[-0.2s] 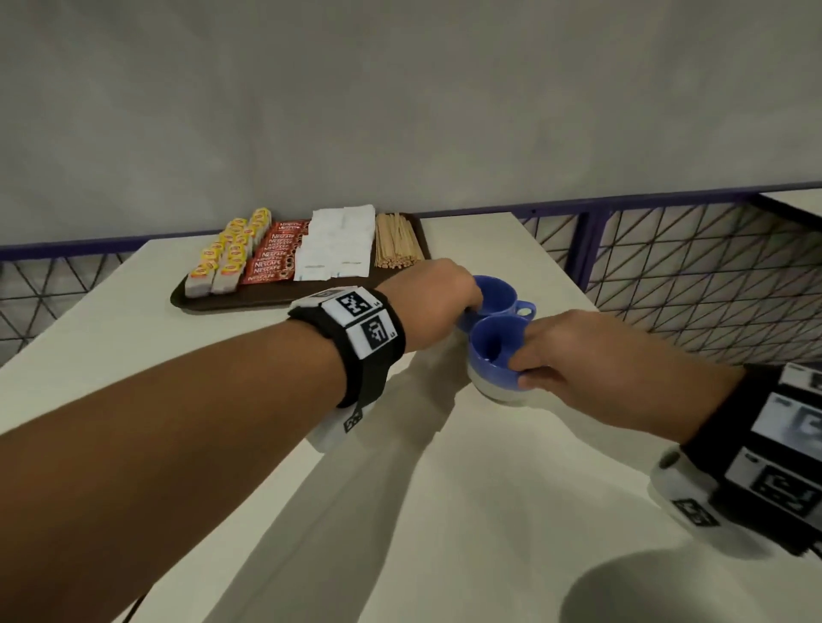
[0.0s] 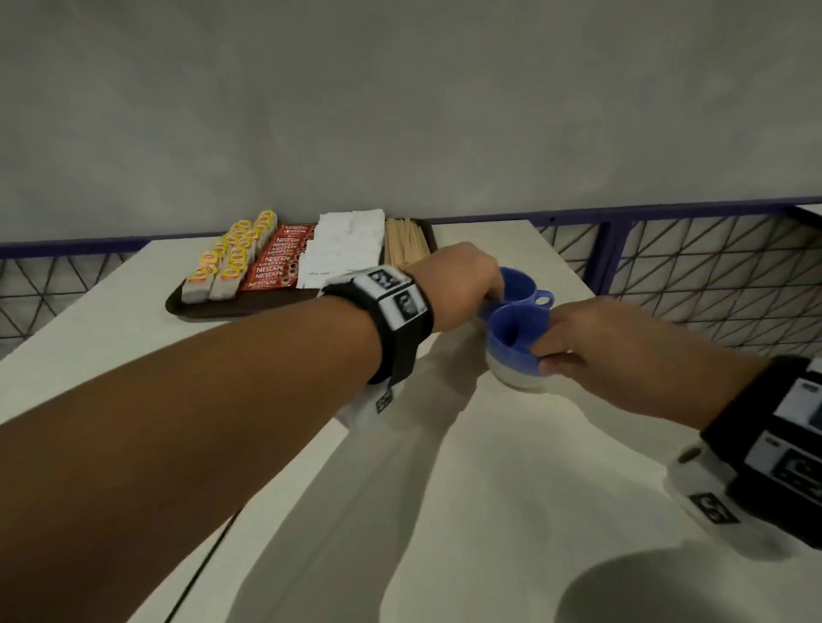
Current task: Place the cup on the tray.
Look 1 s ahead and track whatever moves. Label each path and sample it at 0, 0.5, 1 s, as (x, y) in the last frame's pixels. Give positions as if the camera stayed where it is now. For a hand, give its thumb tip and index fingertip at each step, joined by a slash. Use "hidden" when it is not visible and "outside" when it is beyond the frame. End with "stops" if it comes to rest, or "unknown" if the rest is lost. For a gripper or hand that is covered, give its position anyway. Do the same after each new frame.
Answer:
blue and white cup: (509, 292) (473, 231) (457, 218)
blue and white cup: (521, 346) (484, 258) (461, 247)
left hand: (491, 301)/(497, 305) (457, 231)/(467, 234) (437, 243)/(453, 224)
right hand: (534, 355)/(538, 372) (500, 256)/(518, 269) (463, 246)/(469, 253)

